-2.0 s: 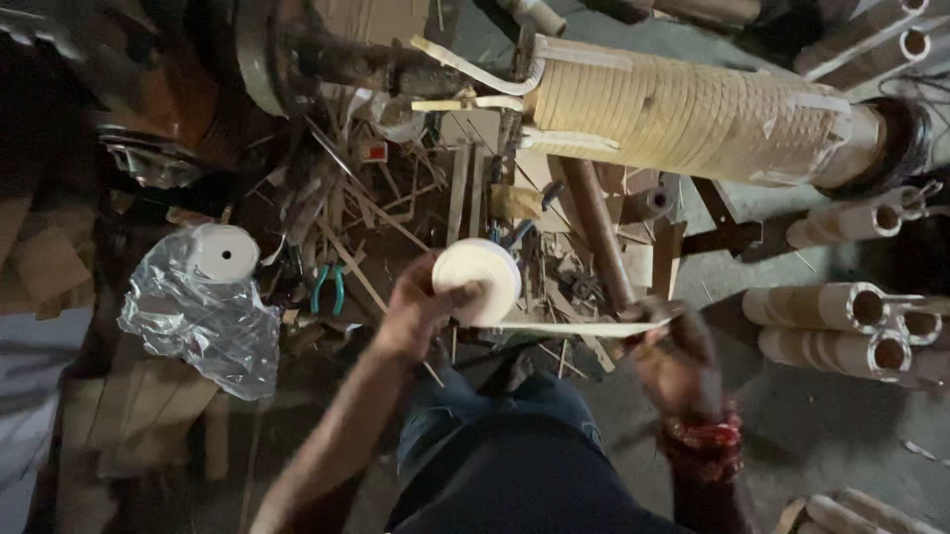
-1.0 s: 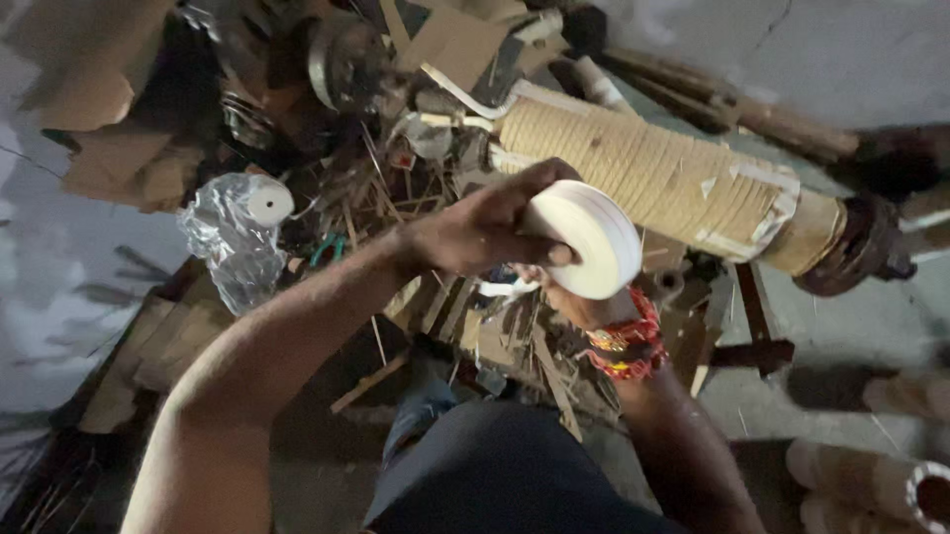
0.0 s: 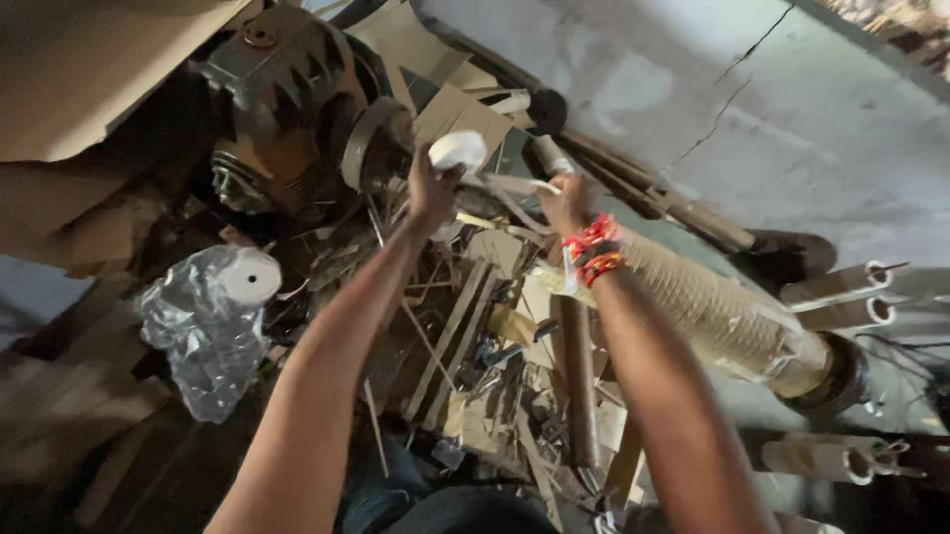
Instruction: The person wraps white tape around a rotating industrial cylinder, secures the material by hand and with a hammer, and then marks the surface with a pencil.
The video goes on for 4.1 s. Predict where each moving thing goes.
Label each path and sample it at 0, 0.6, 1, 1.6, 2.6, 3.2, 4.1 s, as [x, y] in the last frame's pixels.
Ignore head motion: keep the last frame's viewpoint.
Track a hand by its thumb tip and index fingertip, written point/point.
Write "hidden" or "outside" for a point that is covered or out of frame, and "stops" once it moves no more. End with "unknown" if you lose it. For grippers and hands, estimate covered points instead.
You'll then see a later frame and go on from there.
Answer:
white tape roll: [457, 153] [548, 286] [524, 284] [478, 293] [538, 177] [582, 309] [551, 132]
left hand: [466, 163]/[440, 134] [558, 295]/[532, 278] [531, 294]/[508, 279] [484, 307]/[466, 298] [546, 172]/[525, 144] [561, 309]/[550, 288] [554, 153]/[536, 108]
right hand: [533, 183]/[549, 194] [535, 213]/[543, 212] [543, 230]/[543, 216] [551, 270]/[560, 273] [550, 313]/[553, 312] [573, 290]/[569, 288] [576, 288]/[605, 266]

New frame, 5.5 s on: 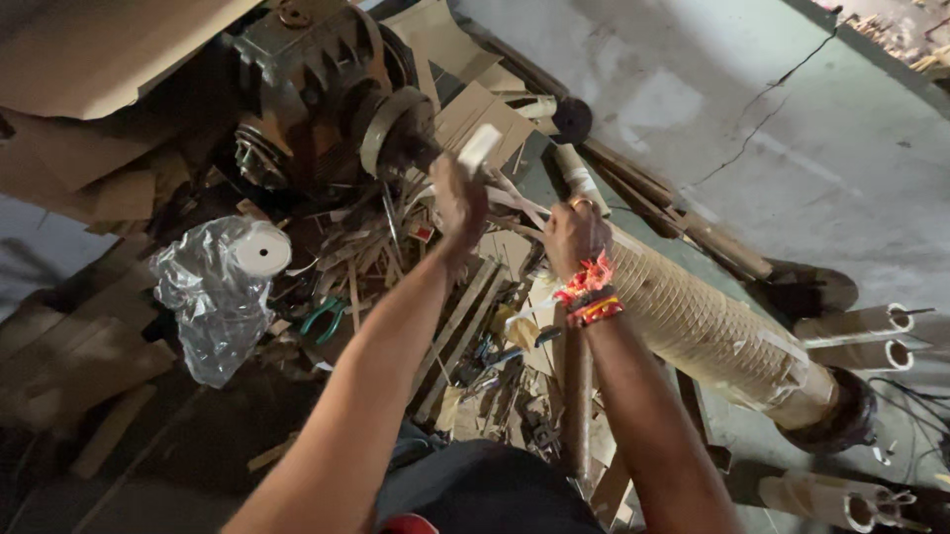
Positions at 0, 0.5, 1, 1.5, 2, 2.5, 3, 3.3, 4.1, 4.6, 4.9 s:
white tape roll: [477, 150] [529, 288] [522, 312] [502, 310] [491, 291] [465, 333] [452, 341] [460, 346] [472, 373] stops
left hand: [469, 173]/[456, 153] [545, 303]/[518, 284] [539, 332]/[513, 311] [519, 322]/[490, 305] [511, 304]/[478, 291] [489, 339]/[456, 322] [468, 348]/[446, 329] [454, 352]/[466, 344] [468, 383]/[470, 367] [451, 386]/[473, 374] [457, 378]/[479, 372]
right hand: [552, 217]/[555, 217] [542, 236]/[547, 225] [544, 252]/[542, 241] [531, 313]/[527, 298] [516, 303]/[522, 302] [523, 345]/[533, 304] [508, 323]/[489, 324] [482, 355]/[463, 350] [501, 372]/[506, 362] [483, 333]/[468, 333] [486, 359]/[470, 349]

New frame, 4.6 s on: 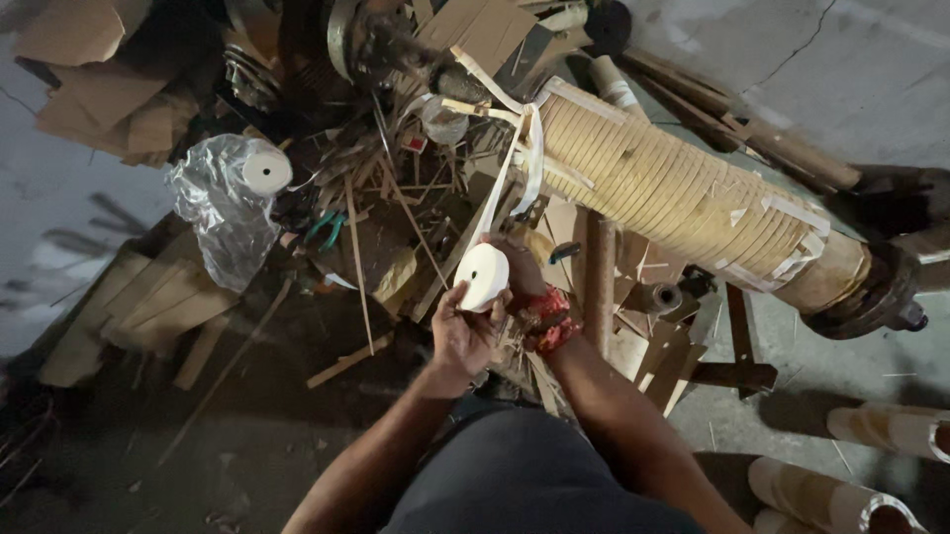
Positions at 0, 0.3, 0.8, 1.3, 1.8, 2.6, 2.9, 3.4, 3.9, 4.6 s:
white tape roll: [481, 277] [484, 276] [470, 285] [467, 291] [463, 312] [463, 361] [468, 352] [474, 360] [469, 365] [455, 351]
left hand: [461, 285]/[486, 278] [468, 279]/[493, 276] [483, 293]/[463, 289] [481, 297]/[460, 294] [479, 324]/[457, 317] [471, 367]/[455, 362] [471, 365]/[455, 355] [457, 395]/[453, 350] [474, 334]/[478, 334] [470, 376]/[461, 331]
right hand: [496, 238]/[483, 241] [497, 261]/[486, 257] [495, 260]/[489, 258] [509, 233]/[511, 239] [483, 292]/[485, 297] [476, 345]/[473, 337] [481, 347]/[471, 339] [466, 359]/[471, 341] [462, 359]/[462, 352] [480, 346]/[454, 352]

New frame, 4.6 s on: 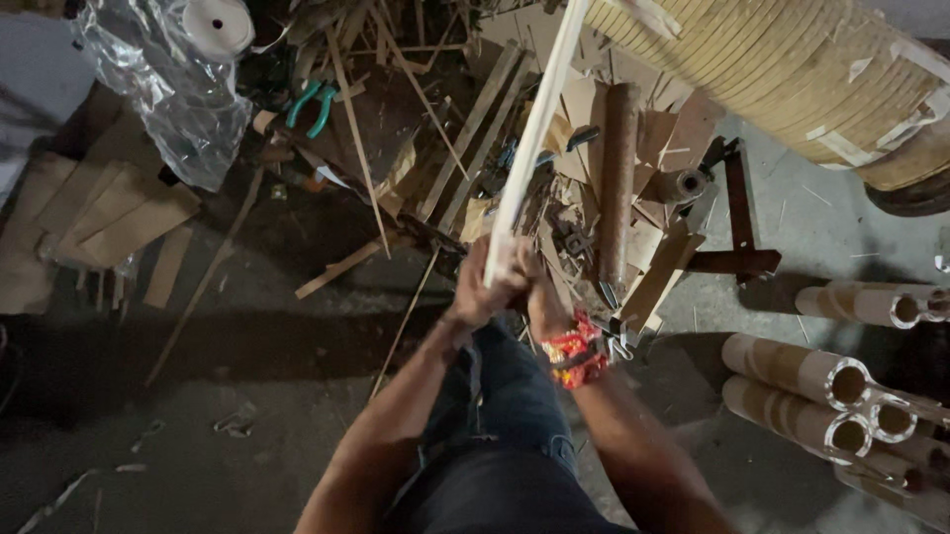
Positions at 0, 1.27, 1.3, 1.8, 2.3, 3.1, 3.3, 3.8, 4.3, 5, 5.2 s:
white tape roll: [502, 261] [551, 244] [547, 242] [533, 246] [493, 257] [513, 249] [531, 256] [513, 250] stops
metal hammer: outside outside outside outside outside [371, 15] [518, 102] [678, 97] [658, 51] outside outside
left hand: [525, 288]/[506, 237] [564, 264]/[539, 224] [565, 264]/[541, 225] [552, 271]/[527, 227] [513, 270]/[514, 213] [529, 266]/[531, 220] [539, 276]/[539, 238] [523, 275]/[524, 233] [525, 280]/[523, 239] [526, 274]/[529, 235] [527, 275]/[528, 230]
right hand: [534, 255]/[495, 262] [618, 180]/[622, 166] [623, 172]/[628, 158] [619, 162]/[621, 149] outside [407, 88]/[409, 116] [523, 163]/[508, 159] [670, 143]/[644, 160] [635, 97]/[661, 52] [686, 27]/outside outside

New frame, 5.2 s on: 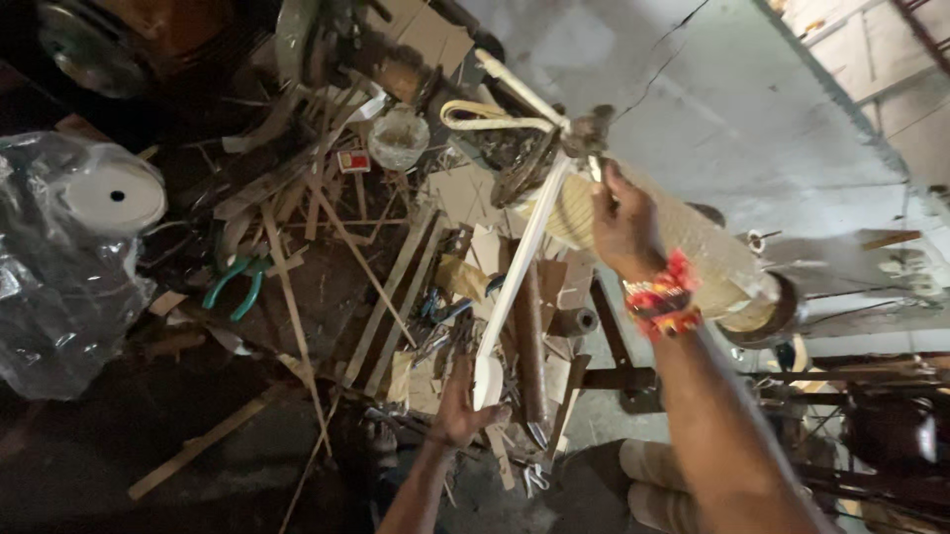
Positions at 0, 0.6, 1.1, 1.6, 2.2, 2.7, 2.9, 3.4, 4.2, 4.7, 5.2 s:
white tape roll: [487, 381] [483, 369] [469, 370] [472, 372] [455, 370] [453, 367] [447, 370] [474, 369] [483, 297] [491, 274] [493, 267]
metal hammer: [594, 156] [601, 148] [661, 101] [613, 153] [664, 100] [597, 155] [607, 131] [649, 191] [586, 169] [588, 175] [578, 174]
left hand: [504, 407]/[489, 359] [496, 401]/[476, 345] [484, 395]/[474, 346] [480, 402]/[470, 348] [470, 391]/[461, 349] [464, 393]/[459, 342] [454, 395]/[442, 333] [478, 380]/[481, 342] [500, 319]/[489, 273] [503, 301]/[488, 244] [507, 285]/[498, 247]
right hand: [619, 171]/[620, 159] [627, 147]/[624, 155] [651, 144]/[636, 156] [636, 142]/[633, 139] [650, 130]/[642, 126] [610, 173]/[607, 155] [607, 165]/[601, 157] [620, 211]/[621, 196] [598, 195]/[593, 198] [601, 191]/[598, 186] [579, 196]/[577, 195]

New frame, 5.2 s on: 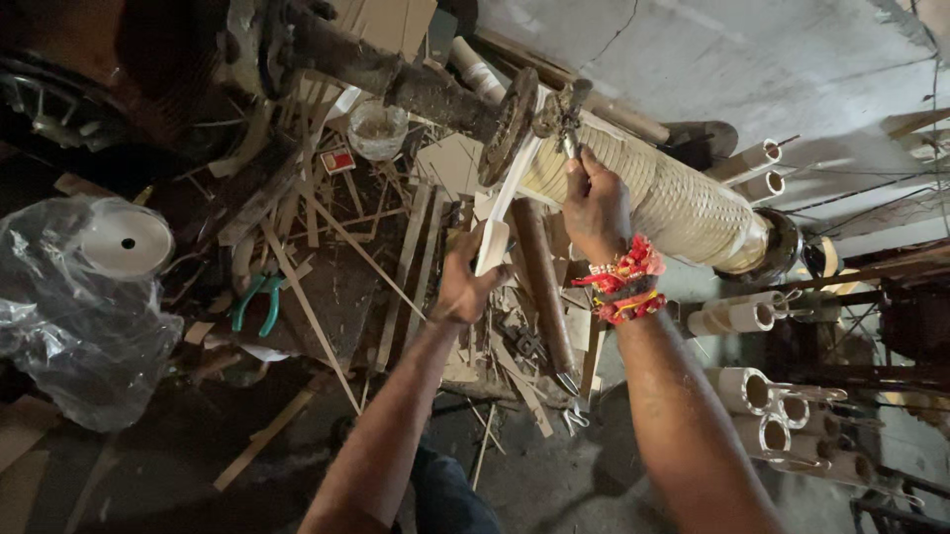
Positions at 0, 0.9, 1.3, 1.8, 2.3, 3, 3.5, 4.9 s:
white tape roll: [491, 248] [478, 270] [475, 283] [466, 283] [470, 290] stops
metal hammer: [568, 138] [573, 140] [573, 143] [570, 141] [596, 269] [525, 217] [520, 213] [623, 124]
left hand: [506, 267]/[495, 224] [483, 277]/[473, 249] [479, 293]/[472, 268] [473, 295]/[459, 275] [478, 298]/[463, 285] [486, 289]/[473, 283] [478, 293]/[461, 285] [477, 304]/[461, 281]
right hand: [574, 160]/[572, 157] [572, 168]/[570, 163] [573, 169]/[575, 162] [575, 161]/[572, 148] [554, 245]/[557, 247] [479, 209]/[482, 209] [498, 208]/[501, 205] [600, 165]/[610, 135]

